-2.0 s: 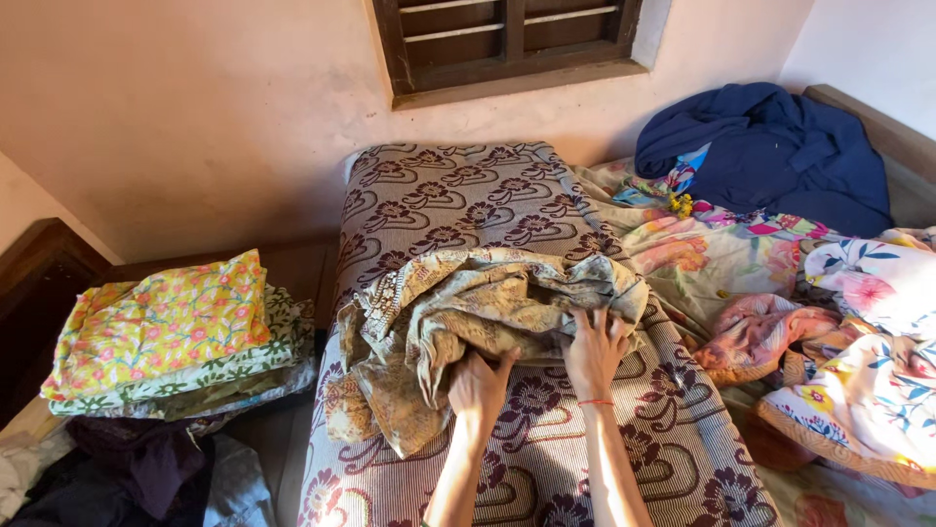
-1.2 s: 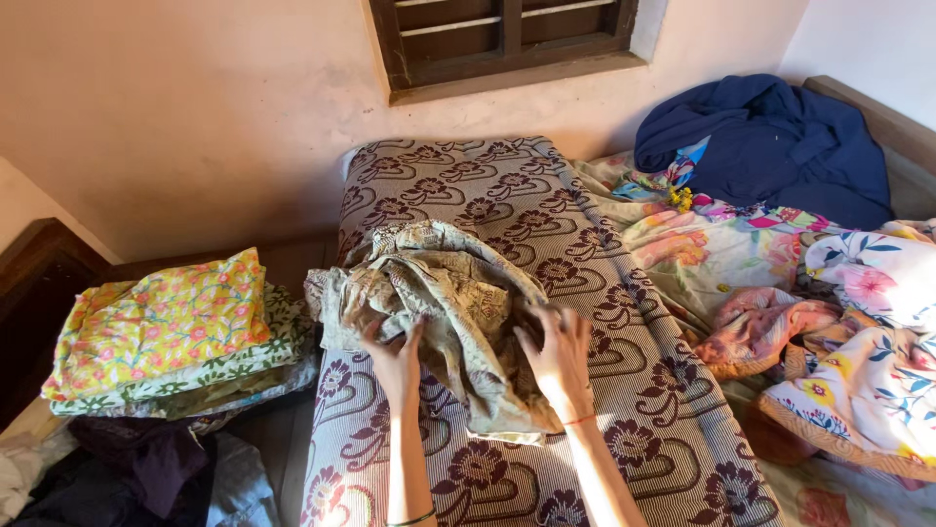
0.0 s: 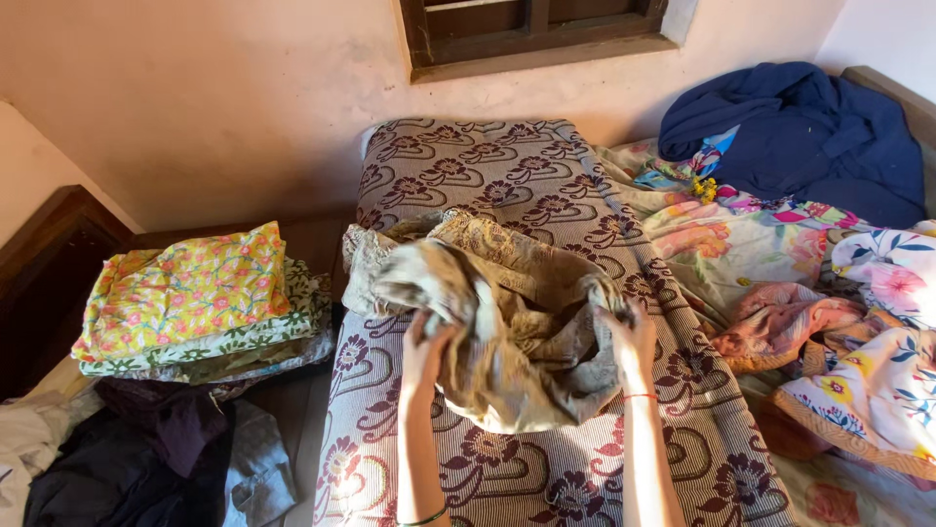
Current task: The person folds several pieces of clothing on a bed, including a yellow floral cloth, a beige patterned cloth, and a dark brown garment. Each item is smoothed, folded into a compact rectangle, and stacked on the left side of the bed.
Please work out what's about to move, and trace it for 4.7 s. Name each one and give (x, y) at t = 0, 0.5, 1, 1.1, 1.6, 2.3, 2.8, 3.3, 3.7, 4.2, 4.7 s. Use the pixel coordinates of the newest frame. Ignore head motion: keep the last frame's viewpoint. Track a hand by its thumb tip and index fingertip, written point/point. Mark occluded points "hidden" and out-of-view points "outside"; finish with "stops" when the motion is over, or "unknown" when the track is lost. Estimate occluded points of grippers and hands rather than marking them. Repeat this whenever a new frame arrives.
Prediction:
beige patterned garment: (497, 319) (489, 317) (516, 321) (516, 324) (510, 323) (507, 342) (499, 325) (490, 331) (486, 336) (477, 323) (431, 337)
left hand: (448, 325)/(441, 320) (391, 321)/(358, 308) (552, 433)/(567, 389) (536, 389)/(546, 348) (316, 346)/(290, 340) (461, 346)/(412, 331) (390, 344)/(336, 334) (510, 357)/(481, 350) (467, 335)/(462, 327) (519, 332)/(505, 299) (371, 341)/(343, 340)
right hand: (600, 313)/(621, 297) (626, 311)/(658, 293) (557, 338)/(552, 324) (550, 339)/(547, 325) (618, 301)/(601, 292) (518, 286)/(514, 284) (662, 267)/(648, 244) (515, 315)/(540, 259) (589, 313)/(620, 273) (575, 298)/(562, 274) (452, 438)/(446, 408)

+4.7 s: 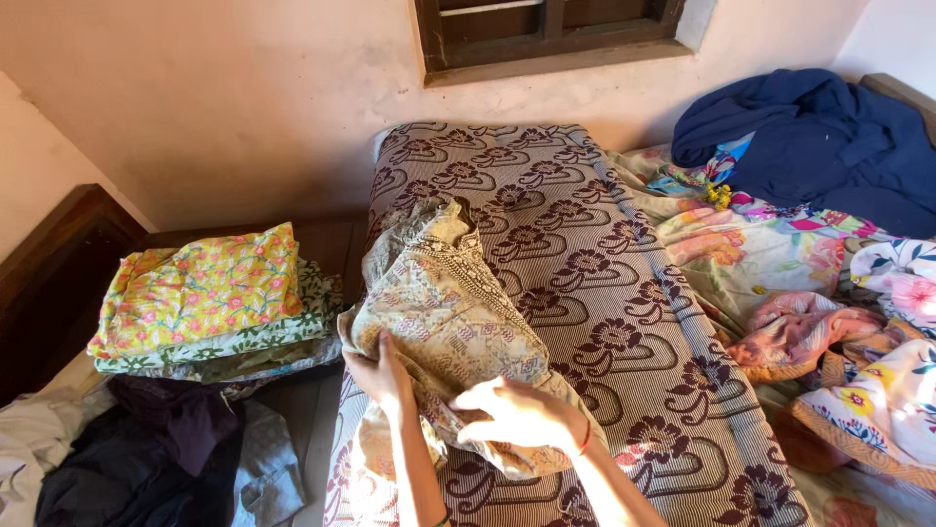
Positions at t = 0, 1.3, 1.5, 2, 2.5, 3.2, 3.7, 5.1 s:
beige patterned garment: (446, 337) (485, 298) (469, 313) (479, 312) (501, 317) (497, 311) (501, 327) (491, 319)
left hand: (385, 339)/(358, 338) (373, 322)/(389, 323) (365, 324)/(358, 333) (395, 333)/(394, 346) (407, 332)/(401, 331) (413, 341)/(412, 334) (411, 347)/(403, 337) (429, 335)/(433, 316)
right hand: (467, 439)/(461, 409) (526, 329)/(520, 293) (556, 301)/(560, 271) (570, 291)/(568, 290) (589, 287)/(615, 253) (552, 305)/(556, 288) (587, 291)/(591, 280) (528, 316)/(525, 300)

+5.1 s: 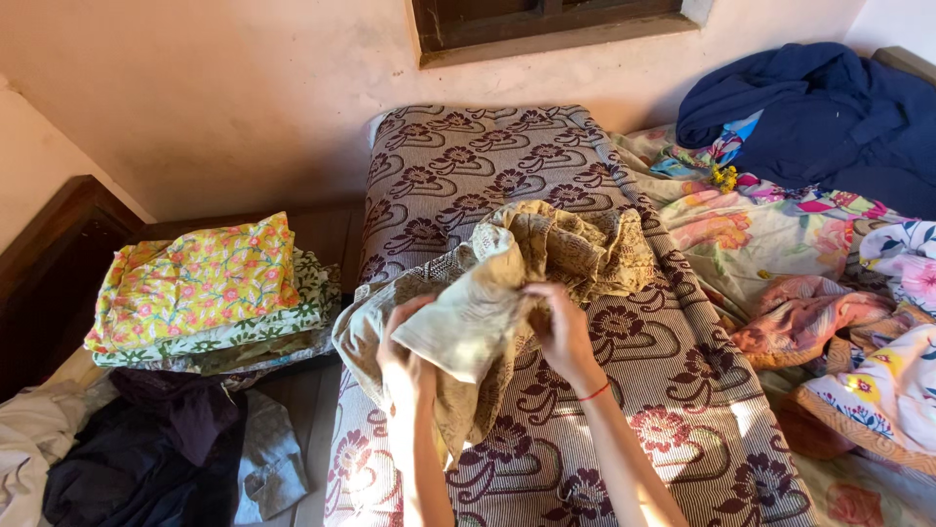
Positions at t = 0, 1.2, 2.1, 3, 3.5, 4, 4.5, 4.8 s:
beige patterned garment: (490, 307) (522, 298) (487, 286) (476, 281) (488, 276) (540, 236) (528, 267) (504, 285)
left hand: (427, 324)/(430, 304) (402, 322)/(399, 306) (416, 315)/(404, 286) (352, 263)/(335, 266) (308, 280)/(308, 267) (243, 191)/(253, 183) (483, 189)/(477, 179) (427, 216)/(436, 216)
right hand: (527, 304)/(525, 287) (684, 282)/(727, 250) (572, 219)/(575, 218) (626, 188)/(648, 201) (678, 241)/(712, 223) (814, 118)/(823, 118) (530, 189)/(501, 183) (532, 247)/(510, 210)

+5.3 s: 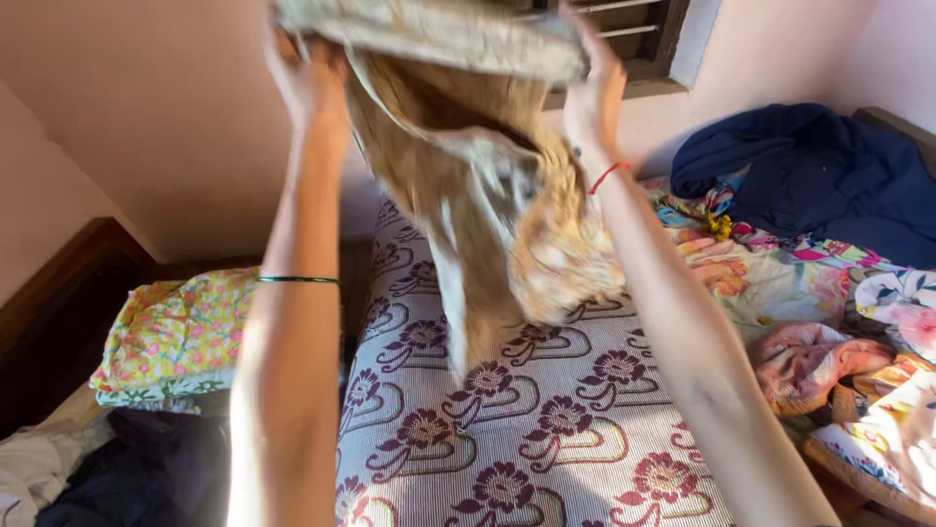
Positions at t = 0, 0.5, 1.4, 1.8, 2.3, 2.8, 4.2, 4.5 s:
beige patterned garment: (468, 161) (487, 320) (512, 372) (509, 373) (515, 373) (520, 372) (508, 366) (506, 379)
left hand: (317, 29)/(286, 3) (338, 407)/(369, 376) (461, 364)/(440, 373) (469, 340)/(437, 325) (466, 373)/(439, 342) (451, 295)/(408, 292) (475, 325)/(456, 300) (484, 384)/(436, 349)
right hand: (584, 86)/(570, 21) (636, 386)/(631, 391) (477, 378)/(475, 342) (439, 450)/(436, 391) (572, 329)/(586, 305) (574, 265)/(584, 273) (536, 315)/(563, 287) (540, 359)/(555, 327)

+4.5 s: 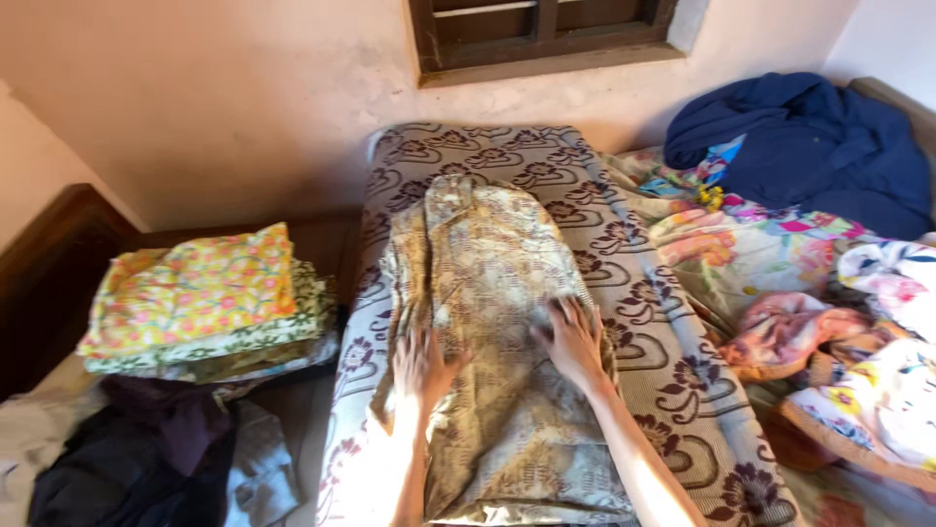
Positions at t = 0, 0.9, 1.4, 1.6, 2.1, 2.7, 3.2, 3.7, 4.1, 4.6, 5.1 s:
beige patterned garment: (494, 344) (495, 355) (491, 350) (491, 350) (491, 350) (492, 341) (492, 314) (476, 333) (487, 346) (498, 345) (502, 355)
left hand: (472, 350)/(426, 317) (419, 482)/(412, 447) (569, 407)/(538, 363) (528, 374)/(498, 348) (466, 377)/(433, 347) (438, 379)/(395, 369) (430, 383)/(405, 371) (422, 363)/(384, 349) (474, 318)/(453, 294) (475, 333)/(467, 304) (467, 295)/(477, 289)
right hand: (528, 326)/(543, 295) (523, 460)/(498, 470) (498, 375)/(505, 337) (492, 402)/(490, 364) (549, 348)/(574, 313) (384, 290)/(404, 255) (378, 228)/(387, 195) (470, 246)/(475, 240) (427, 345)/(425, 335) (417, 467)/(398, 420) (460, 367)/(457, 335)

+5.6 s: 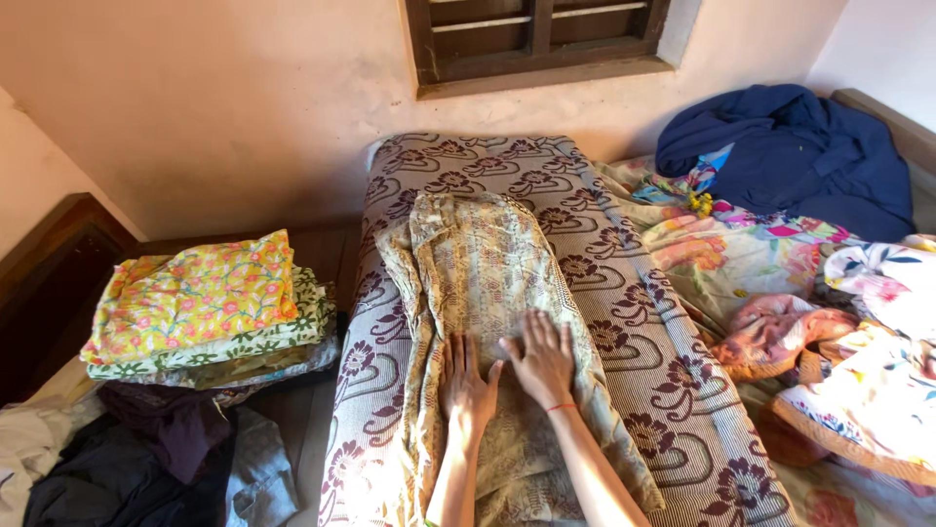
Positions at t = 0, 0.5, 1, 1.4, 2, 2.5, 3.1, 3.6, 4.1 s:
left hand: (502, 362)/(467, 332) (470, 351)/(430, 328) (490, 369)/(463, 344) (489, 377)/(455, 346) (425, 368)/(397, 354) (420, 369)/(404, 336) (472, 380)/(473, 347) (581, 353)/(581, 324) (483, 315)/(457, 291)
right hand: (507, 340)/(528, 313) (524, 357)/(528, 321) (487, 377)/(477, 353) (544, 341)/(571, 310) (507, 360)/(523, 333) outside/(463, 514) (544, 449)/(534, 437) (624, 423)/(627, 437) (593, 370)/(582, 357)

